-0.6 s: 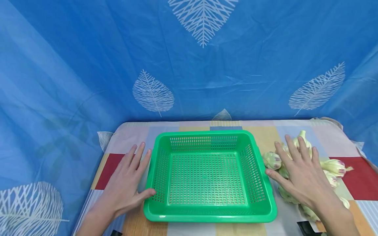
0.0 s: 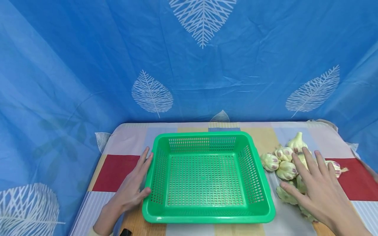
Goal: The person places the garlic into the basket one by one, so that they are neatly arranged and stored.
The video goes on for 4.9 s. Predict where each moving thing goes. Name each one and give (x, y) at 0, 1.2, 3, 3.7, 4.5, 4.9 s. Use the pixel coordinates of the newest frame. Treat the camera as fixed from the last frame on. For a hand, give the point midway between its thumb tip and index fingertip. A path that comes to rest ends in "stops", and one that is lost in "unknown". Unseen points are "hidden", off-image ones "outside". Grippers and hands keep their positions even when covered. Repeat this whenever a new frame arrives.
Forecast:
garlic bulb with purple streaks: (335, 203) (335, 203) (331, 204) (330, 204) (347, 186) (332, 176)
right hand: (289, 169) (345, 191) (337, 197) (336, 200) (352, 184) unknown

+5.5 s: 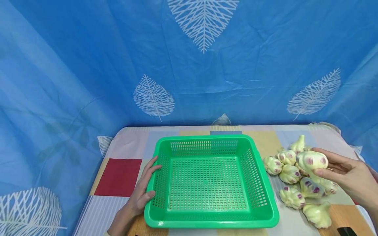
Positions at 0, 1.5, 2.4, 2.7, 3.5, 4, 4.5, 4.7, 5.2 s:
garlic bulb with purple streaks: (312, 162) (205, 146) (177, 162) stops
right hand: (317, 157) (206, 146) (177, 161) (175, 165) (174, 167) (175, 162) (206, 149) (222, 151) (258, 156)

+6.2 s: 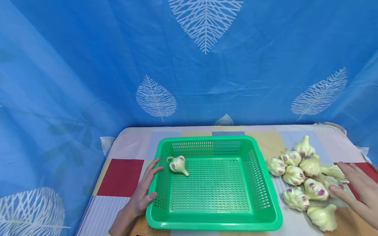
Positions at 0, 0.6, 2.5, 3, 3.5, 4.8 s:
pale garlic bulb: (322, 217) (322, 217) hidden (324, 210) (333, 193) (308, 159)
right hand: (338, 174) (363, 204) unknown

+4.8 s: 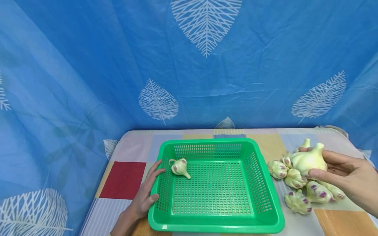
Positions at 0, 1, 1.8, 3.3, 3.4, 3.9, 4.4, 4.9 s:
pale garlic bulb: (309, 161) (241, 151) (208, 152) (192, 166) stops
right hand: (315, 159) (242, 150) (208, 152) (189, 171) (189, 171) (189, 169) (193, 157) (197, 151)

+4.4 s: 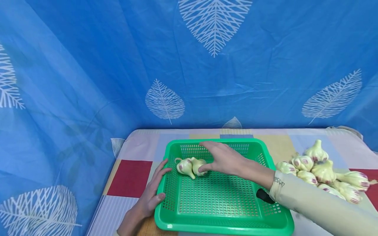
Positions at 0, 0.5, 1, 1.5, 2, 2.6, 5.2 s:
right hand: (200, 157) (204, 152) (215, 151) (229, 153) (247, 151) (282, 156) (322, 209)

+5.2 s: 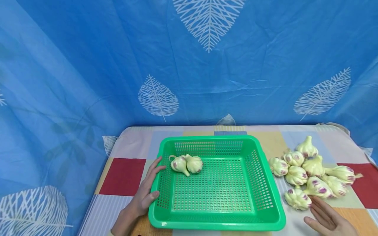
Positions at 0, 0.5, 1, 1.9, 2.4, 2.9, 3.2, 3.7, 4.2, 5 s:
garlic bulb with purple streaks: (298, 199) (297, 197) (298, 197) (308, 190) (338, 169) (332, 159) (329, 152) (291, 141) (254, 135) (220, 137)
right hand: (312, 203) (301, 192) (300, 193) (312, 184) (336, 162) unknown

